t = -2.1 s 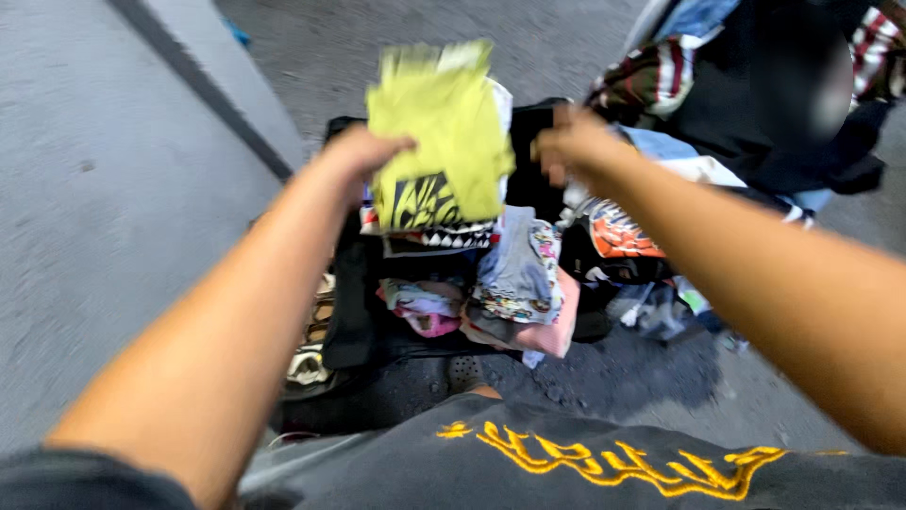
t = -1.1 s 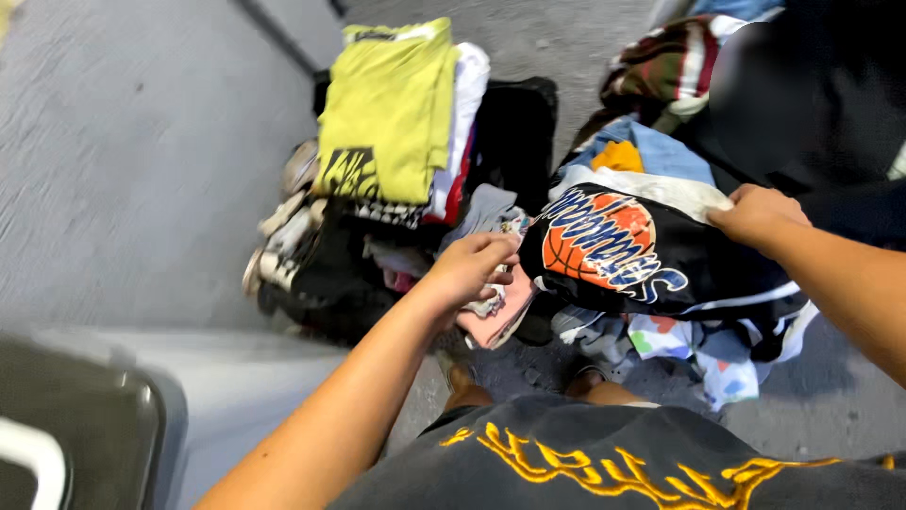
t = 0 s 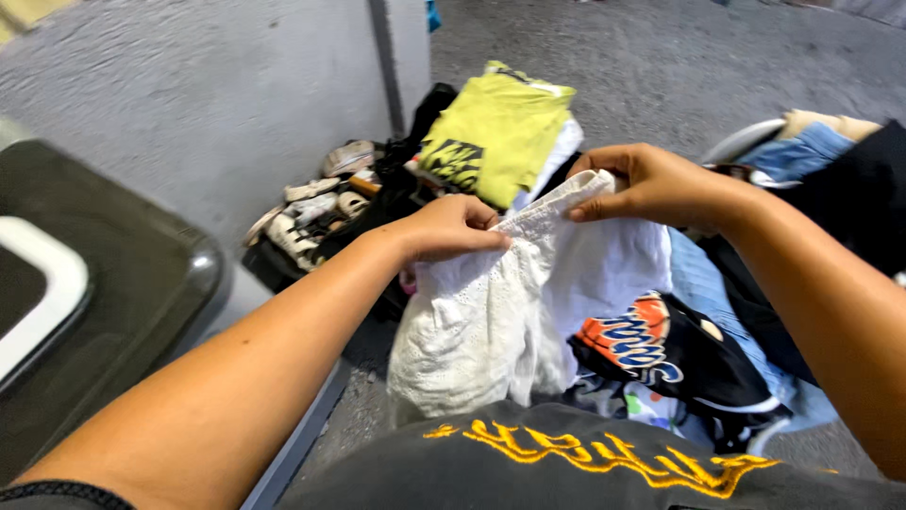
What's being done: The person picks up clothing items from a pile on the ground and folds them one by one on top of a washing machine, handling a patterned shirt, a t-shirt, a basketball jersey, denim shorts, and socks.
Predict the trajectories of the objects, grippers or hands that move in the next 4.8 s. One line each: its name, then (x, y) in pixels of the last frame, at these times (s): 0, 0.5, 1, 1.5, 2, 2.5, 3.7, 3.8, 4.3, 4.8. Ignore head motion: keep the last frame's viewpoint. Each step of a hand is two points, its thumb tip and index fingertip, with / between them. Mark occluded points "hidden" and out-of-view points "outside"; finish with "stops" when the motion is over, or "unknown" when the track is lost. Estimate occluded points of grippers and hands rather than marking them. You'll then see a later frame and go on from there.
white shorts: (517, 290) (433, 252) (384, 267) (507, 278) (517, 274) (524, 263) (542, 205) (526, 220) (549, 223) (485, 250)
left hand: (510, 249)/(493, 249) (396, 207)/(402, 233) (373, 250)/(388, 247) (466, 293)/(467, 270) (474, 317)/(477, 314) (467, 334)/(466, 325) (531, 203)/(526, 195) (524, 194)/(522, 196) (479, 232)/(474, 216) (483, 215)/(461, 217)
right hand: (571, 220)/(562, 203) (445, 218)/(457, 182) (449, 264)/(449, 306) (546, 256)/(544, 261) (614, 303)/(663, 284) (545, 253)/(567, 218) (605, 187)/(615, 161) (572, 229)/(571, 187) (602, 170)/(608, 153) (518, 184)/(532, 200)

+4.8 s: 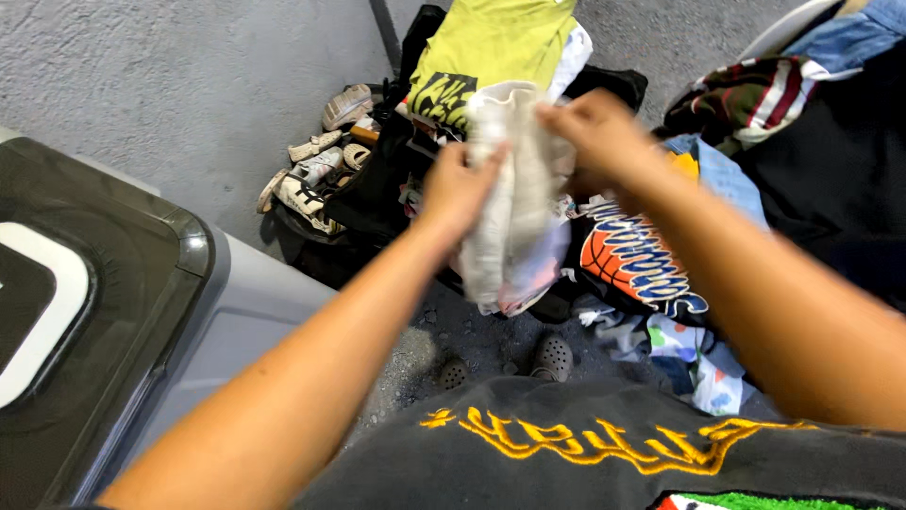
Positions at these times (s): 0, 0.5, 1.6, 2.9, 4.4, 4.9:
white shorts: (510, 191) (527, 271) outside stops
black basketball jersey: (651, 266) (651, 266) (667, 263) (436, 439) outside outside
left hand: (505, 152)/(479, 157) (504, 239)/(511, 212) (497, 246)/(501, 236) (269, 376)/(287, 357) outside outside
right hand: (543, 110)/(558, 129) (566, 236)/(546, 232) (733, 255)/(748, 252) (639, 289)/(621, 279) (240, 233)/(265, 191) outside

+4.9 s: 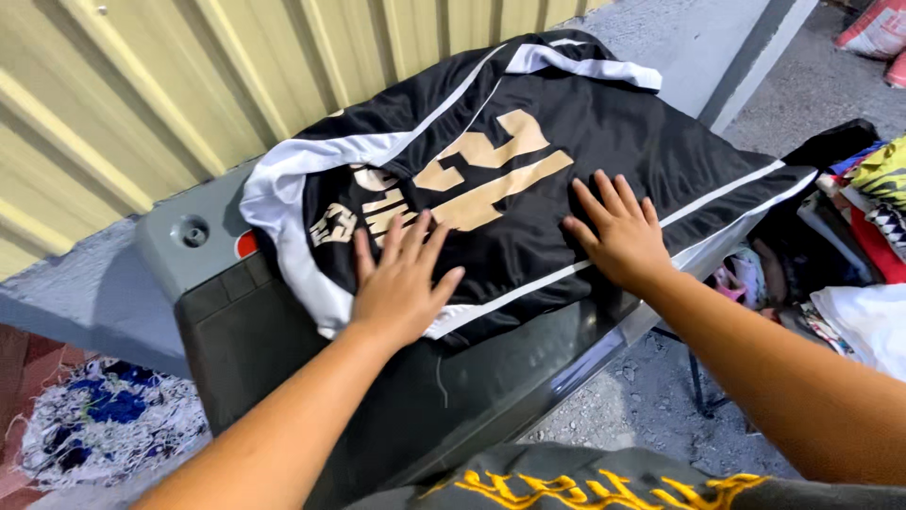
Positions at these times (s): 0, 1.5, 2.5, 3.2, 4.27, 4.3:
black basketball jersey: (503, 184) (505, 211) (479, 194) (483, 205) (499, 219) (498, 219)
left hand: (458, 274)/(441, 224) (347, 349)/(354, 329) (205, 305)/(206, 285) (225, 266)/(205, 254) (396, 319)/(381, 300) (401, 319)/(388, 301)
right hand: (567, 227)/(579, 183) (804, 238)/(794, 237) (739, 173)/(765, 164) (748, 180)/(766, 163) (802, 174)/(792, 169) (797, 172)/(787, 166)

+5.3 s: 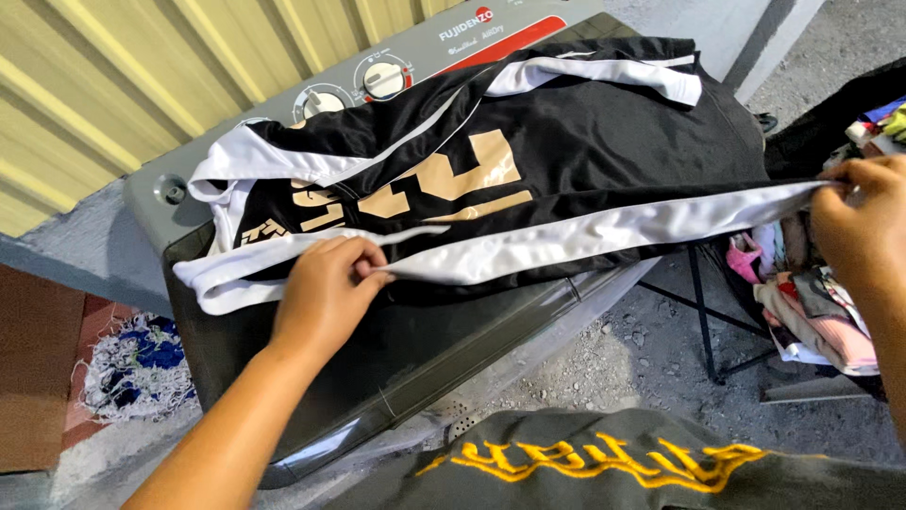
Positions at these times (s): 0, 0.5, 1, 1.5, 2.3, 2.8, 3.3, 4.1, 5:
black basketball jersey: (488, 177) (486, 170) (468, 156) (457, 170) (459, 217) (467, 203) (474, 192) (484, 204) (482, 215)
left hand: (392, 278)/(376, 267) (353, 242)/(348, 219) (341, 269)/(296, 225) (183, 287)/(152, 276) (347, 254)/(322, 229) (320, 247)/(307, 235) (337, 224)/(322, 205) (361, 234)/(335, 200) (446, 233)/(414, 189)
right hand: (838, 203)/(826, 193) (836, 167)/(827, 155) (568, 200)/(576, 152) (514, 241)/(501, 224) (646, 90)/(657, 101) (679, 16)/(688, 25) outside (717, 112)/(768, 72) (727, 140)/(762, 171)

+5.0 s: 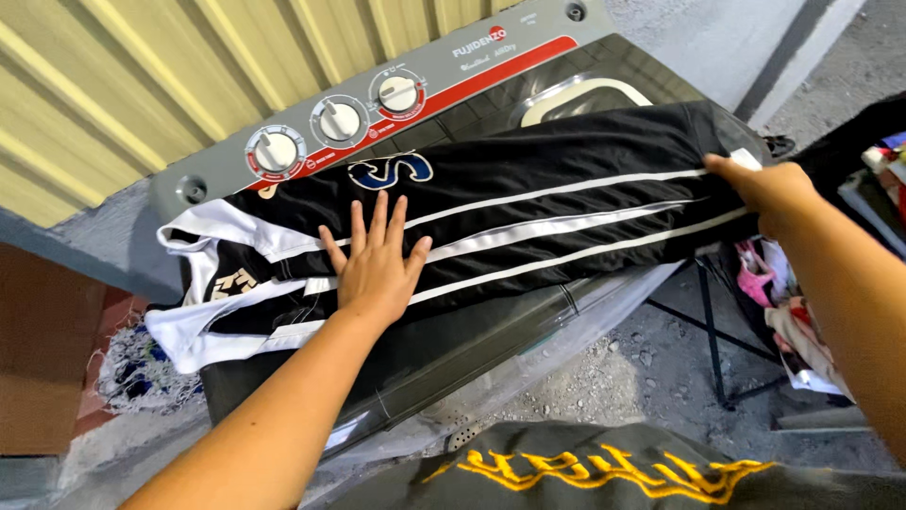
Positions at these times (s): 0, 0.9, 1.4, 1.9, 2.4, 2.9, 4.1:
black basketball jersey: (467, 227) (393, 239) (399, 238) (526, 185) (453, 206) (447, 223) (454, 28)
left hand: (427, 240)/(399, 197) (439, 218)/(397, 172) (436, 162)/(413, 129) (551, 116)/(544, 106) (307, 180)/(333, 181) (451, 260)/(425, 204) outside/(456, 28)
right hand: (710, 167)/(745, 198) (547, 170)/(582, 168) (539, 182)/(566, 172) (629, 23)/(608, 46) (388, 182)/(394, 166) (449, 220)/(445, 169) (480, 80)/(484, 14)

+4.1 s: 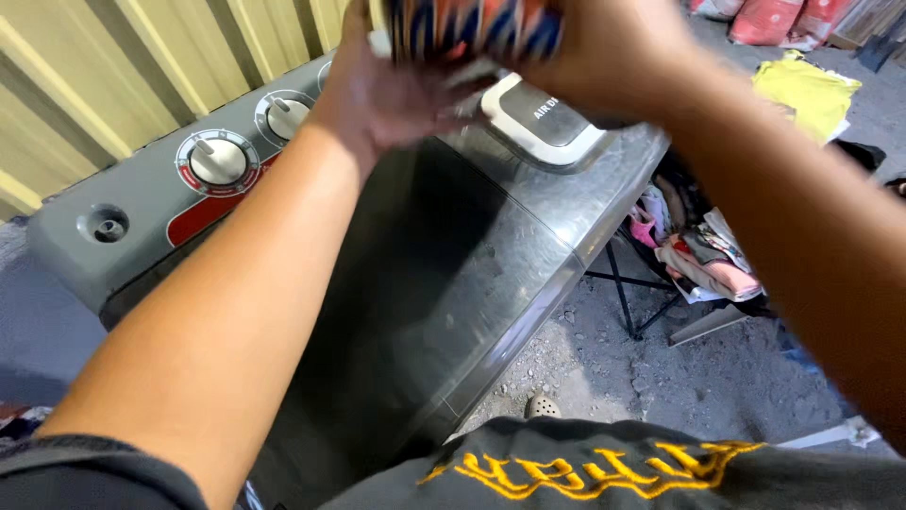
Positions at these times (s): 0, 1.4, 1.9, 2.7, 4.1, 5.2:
black basketball jersey: (474, 31) (576, 156) (807, 140) (833, 95) (846, 82) (846, 82)
left hand: (357, 1)/(455, 35) (525, 104)/(492, 135) (737, 126)/(708, 127) (789, 112)/(777, 65) (881, 220)/(877, 192) outside
right hand: (523, 78)/(521, 14) (577, 145)/(566, 152) (786, 195)/(775, 189) (853, 144)/(877, 151) outside/(884, 371) outside

